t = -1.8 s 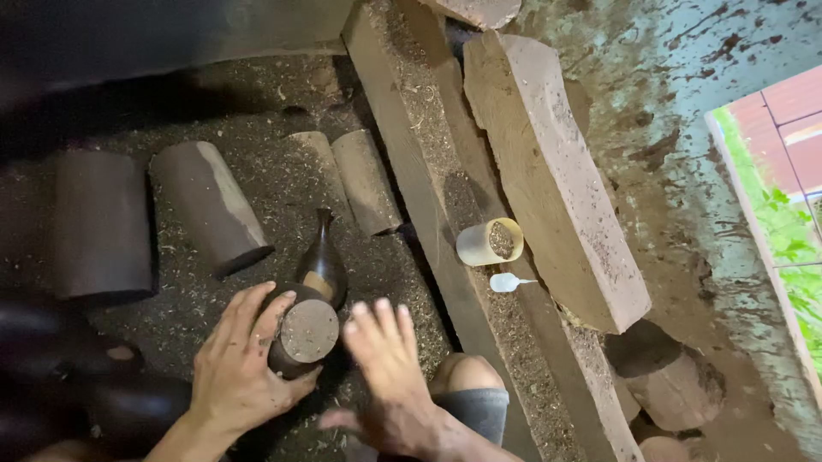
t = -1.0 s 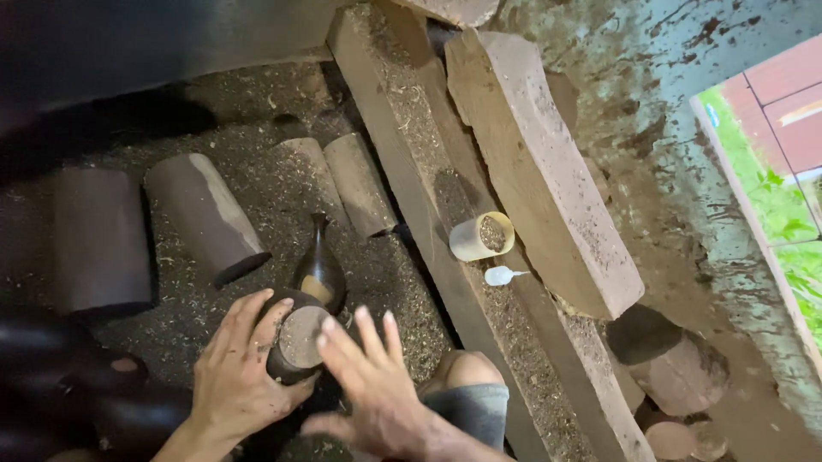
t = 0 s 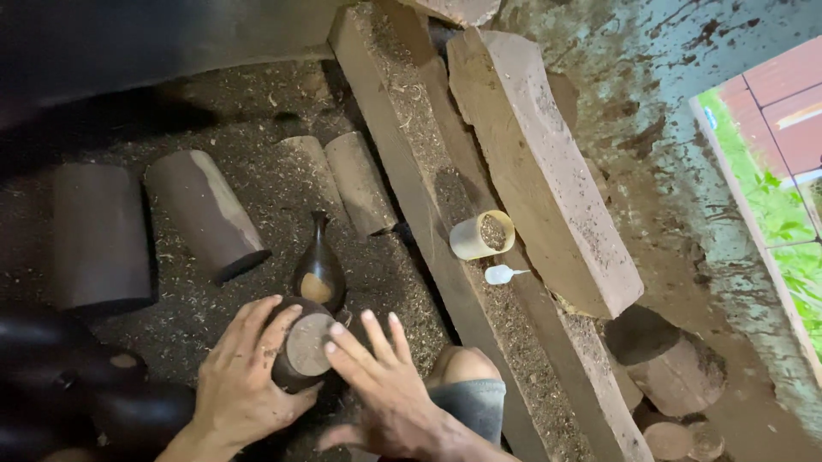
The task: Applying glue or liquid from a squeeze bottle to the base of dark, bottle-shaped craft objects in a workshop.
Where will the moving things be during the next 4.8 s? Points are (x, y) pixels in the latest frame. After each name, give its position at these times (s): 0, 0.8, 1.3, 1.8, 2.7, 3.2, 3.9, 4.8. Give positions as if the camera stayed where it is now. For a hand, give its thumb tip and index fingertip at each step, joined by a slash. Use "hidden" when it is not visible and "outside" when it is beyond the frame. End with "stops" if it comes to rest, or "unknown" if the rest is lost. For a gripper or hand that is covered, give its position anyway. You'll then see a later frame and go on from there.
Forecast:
dark wooden vase with flat pale base: (304, 344) (316, 353) (313, 352) (316, 346) (305, 350) (307, 348) (321, 356) (319, 349)
left hand: (312, 387)/(295, 307) (319, 392)/(306, 314) (316, 396)/(305, 315) (316, 386)/(307, 314) (314, 392)/(299, 312) (311, 390)/(298, 310) (320, 394)/(316, 318) (328, 390)/(312, 311)
right hand: (326, 446)/(332, 346) (332, 448)/(333, 353) (342, 431)/(344, 347) (308, 453)/(311, 369) (321, 438)/(328, 346) (301, 452)/(300, 361) (333, 436)/(353, 349) (491, 234)/(494, 222)

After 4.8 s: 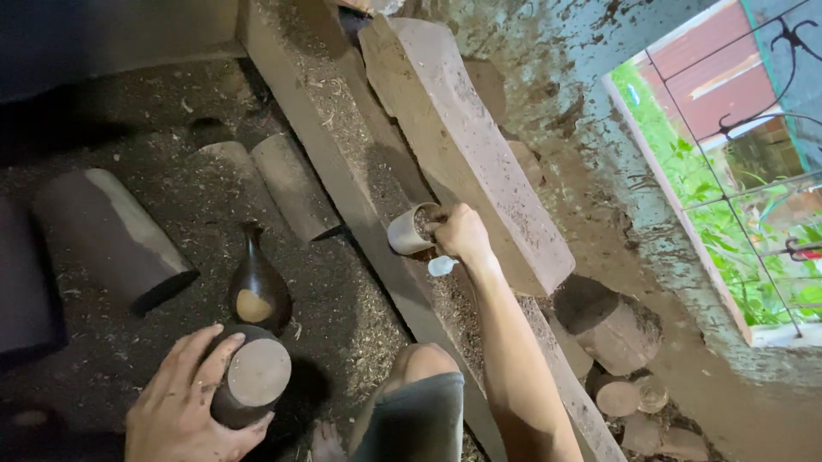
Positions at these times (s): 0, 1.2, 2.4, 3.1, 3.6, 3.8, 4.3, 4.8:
dark wooden vase with flat pale base: (250, 375) (251, 375) (249, 381) (251, 389) (254, 388) (239, 387) (252, 395) (246, 395)
small white squeeze glue bottle: (442, 266) (442, 266) (442, 266) (442, 266) (442, 266) (442, 266) (446, 266) (429, 356)
left hand: (266, 416)/(236, 336) (260, 417)/(233, 337) (264, 418)/(232, 342) (272, 428)/(237, 349) (270, 430)/(241, 351) (263, 429)/(222, 344) (272, 442)/(226, 350) (257, 434)/(221, 356)
right hand: (428, 228)/(431, 216) (315, 393)/(282, 352) (324, 406)/(323, 360) (330, 390)/(315, 351) (347, 359)/(326, 331) (436, 312)/(446, 305) (437, 276)/(456, 272) (427, 380)/(429, 344)

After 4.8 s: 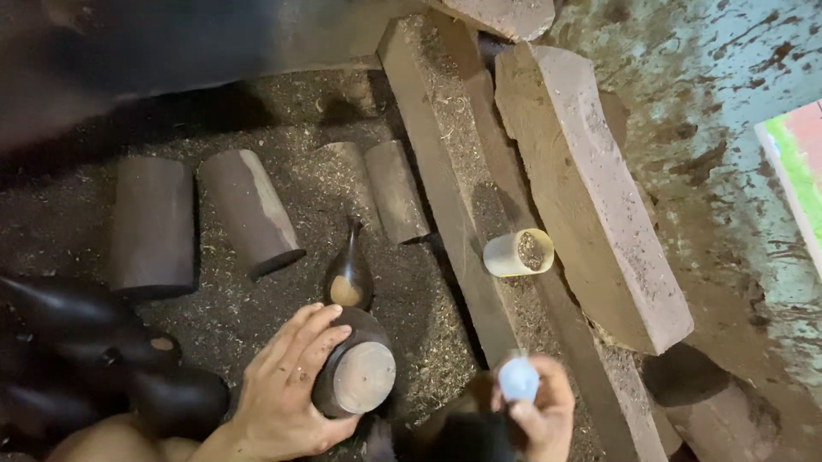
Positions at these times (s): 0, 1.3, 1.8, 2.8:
small white squeeze glue bottle: (518, 380) (447, 386) (460, 393) (484, 389)
left hand: (353, 406)/(343, 327) (354, 418)/(350, 333) (364, 420)/(349, 330) (356, 420)/(347, 331)
right hand: (513, 404)/(517, 368) (442, 410)/(457, 369) (454, 421)/(465, 379) (477, 408)/(485, 374)

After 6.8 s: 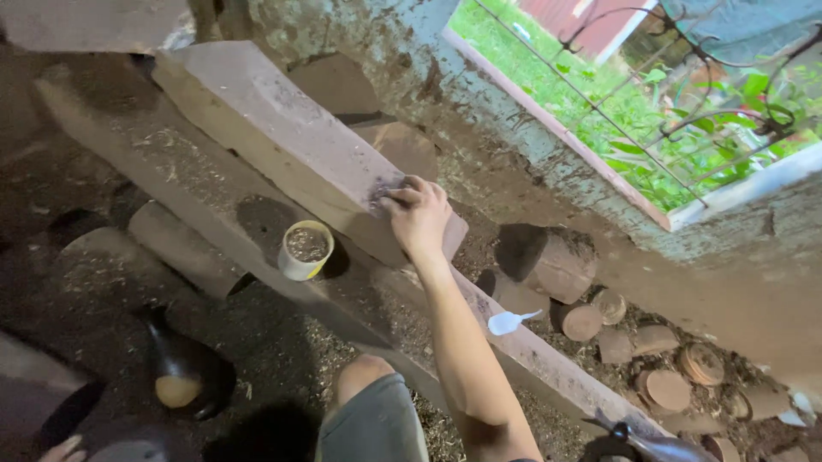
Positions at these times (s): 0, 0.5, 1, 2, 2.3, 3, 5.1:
small white squeeze glue bottle: (506, 322) (506, 322) (506, 322) (506, 322) (506, 322) (506, 322) (473, 321)
right hand: (385, 202)/(395, 193) (371, 293)/(377, 286) outside/(175, 461) outside outside outside (477, 316)/(470, 300)

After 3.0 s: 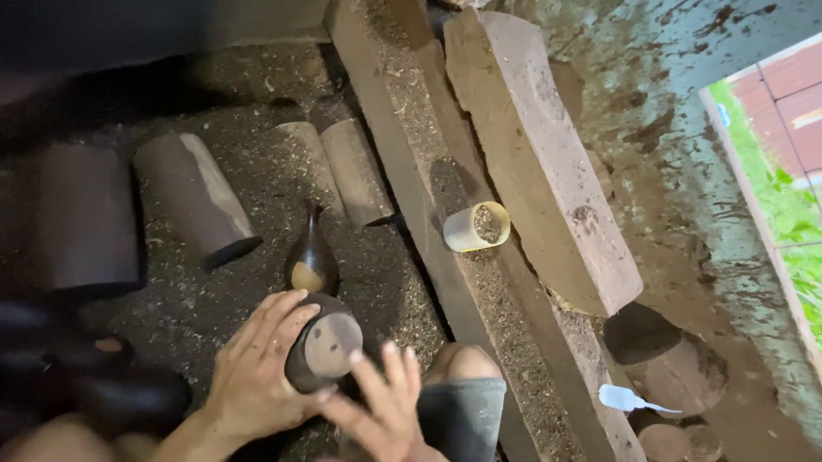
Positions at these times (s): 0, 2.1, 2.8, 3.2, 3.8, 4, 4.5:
dark wooden vase with flat pale base: (322, 344) (338, 352) (335, 367) stops
small white squeeze glue bottle: (619, 398) (587, 382) (475, 386) (479, 382) (485, 381) (454, 408) (463, 404)
left hand: (334, 384)/(310, 305) (346, 397)/(322, 313) (345, 406)/(324, 325) stops
right hand: (320, 435)/(345, 371) (596, 380)/(593, 361) (473, 405)/(472, 364) (478, 400)/(476, 361) (486, 398)/(481, 358) (455, 427)/(441, 384) (460, 420)/(456, 381)

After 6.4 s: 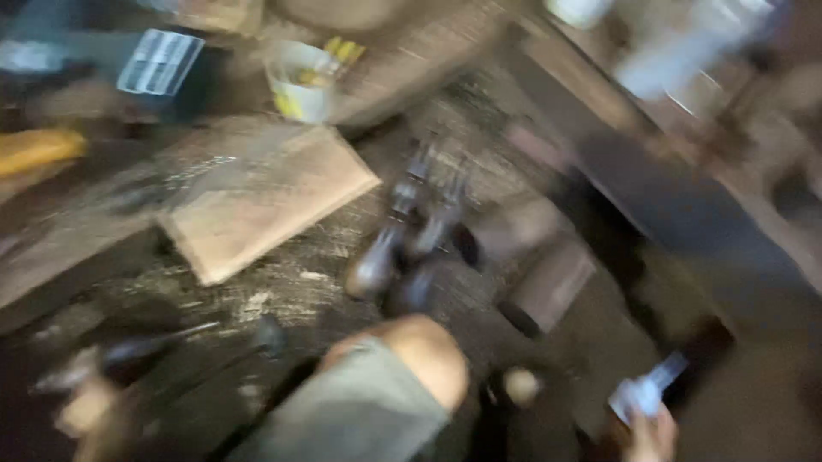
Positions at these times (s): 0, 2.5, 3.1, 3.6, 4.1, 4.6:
dark wooden vase with flat pale base: (122, 346) (589, 455) outside outside outside (480, 397)
small white squeeze glue bottle: (638, 395) outside stops
left hand: (139, 344)/(118, 364) outside/(585, 443) outside outside/(596, 446) outside/(590, 440) (475, 394)/(521, 376)
right hand: (629, 429)/(635, 407) outside outside outside outside outside/(540, 451)

